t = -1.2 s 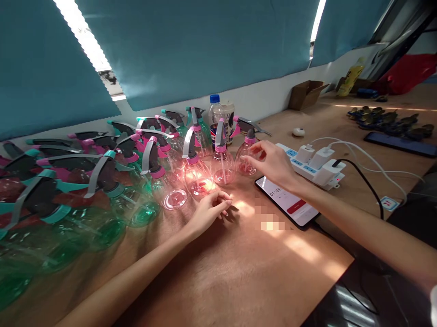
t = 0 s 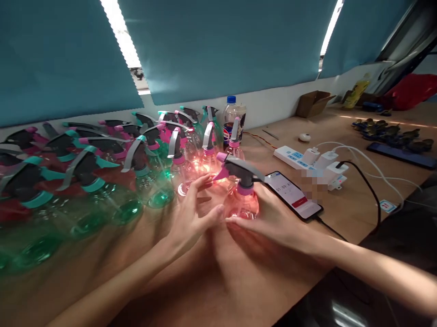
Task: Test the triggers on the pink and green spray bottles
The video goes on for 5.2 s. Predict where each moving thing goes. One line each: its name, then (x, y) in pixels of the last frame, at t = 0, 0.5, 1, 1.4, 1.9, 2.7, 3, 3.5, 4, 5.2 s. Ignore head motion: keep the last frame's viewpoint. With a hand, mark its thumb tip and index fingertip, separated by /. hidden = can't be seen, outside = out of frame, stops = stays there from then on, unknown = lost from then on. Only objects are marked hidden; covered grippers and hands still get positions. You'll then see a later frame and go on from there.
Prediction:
pink spray bottle: (244, 198) (146, 251) (96, 286) (96, 280) (101, 275) (112, 267) (118, 265) (133, 259) (132, 258) (117, 262)
left hand: (222, 205)/(211, 177) (167, 222)/(160, 203) (142, 231)/(148, 216) (136, 236)/(147, 227) (134, 235)/(138, 237) (142, 233)/(152, 216) (147, 230)/(156, 218) (158, 222)/(152, 222) (159, 223)/(157, 219) (156, 227)/(154, 224)
right hand: (231, 220)/(232, 189) (148, 274)/(163, 222) (148, 295)/(143, 236) (194, 237)/(191, 214) (194, 236)/(190, 214) (196, 234)/(190, 215) stops

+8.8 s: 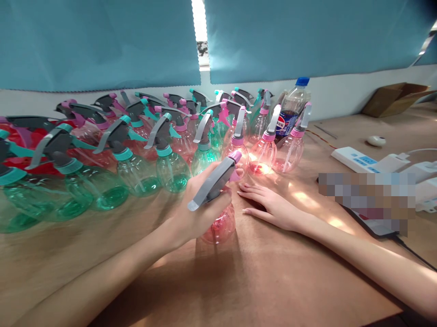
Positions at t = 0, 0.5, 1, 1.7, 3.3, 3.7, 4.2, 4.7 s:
pink spray bottle: (215, 212) (215, 212) (215, 212) (218, 210) (215, 211) (216, 211) (217, 212) (231, 206)
right hand: (245, 212)/(236, 195) (245, 212)/(236, 194) (245, 212)/(236, 195) (245, 213)/(238, 194) (245, 212)/(236, 195) (244, 212)/(236, 195) (244, 213)/(237, 195) (251, 235)/(242, 184)

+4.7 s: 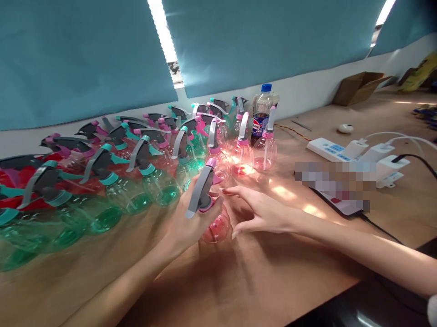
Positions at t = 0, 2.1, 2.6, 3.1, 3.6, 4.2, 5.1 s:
pink spray bottle: (213, 213) (290, 140) (291, 147) stops
green spray bottle: (10, 253) (10, 253) (10, 253) (10, 253) (10, 253) outside (149, 247)
left hand: (220, 199)/(217, 182) (271, 204)/(274, 185) (221, 221)/(227, 210) (105, 286)/(116, 267) outside (8, 263)/outside unknown
right hand: (232, 236)/(221, 191) (285, 152)/(297, 127) (238, 214)/(231, 192) (132, 274)/(120, 261) (21, 313)/(16, 300) (32, 299)/(34, 275) (143, 302)/(131, 239)

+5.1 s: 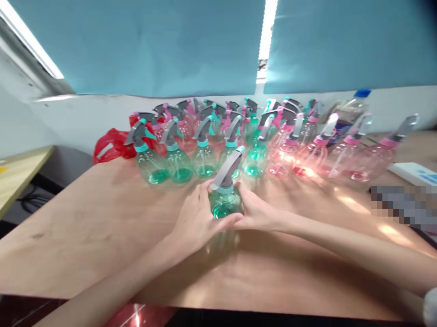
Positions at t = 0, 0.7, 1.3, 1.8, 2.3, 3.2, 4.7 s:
green spray bottle: (225, 195) (277, 198) (272, 190) (272, 188) (273, 185) (265, 180) (267, 179)
right hand: (224, 228)/(219, 183) (269, 234)/(260, 179) (282, 208)/(271, 189) stops

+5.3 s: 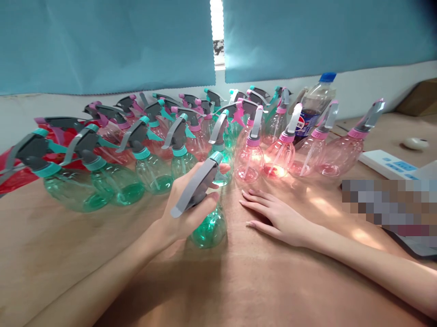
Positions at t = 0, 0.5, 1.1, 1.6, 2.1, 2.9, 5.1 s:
left hand: (221, 195)/(232, 169) (221, 196)/(227, 172) (221, 194)/(230, 171) (220, 194)/(229, 173) (218, 199)/(221, 188) (216, 195)/(224, 183) (219, 201)/(226, 188)

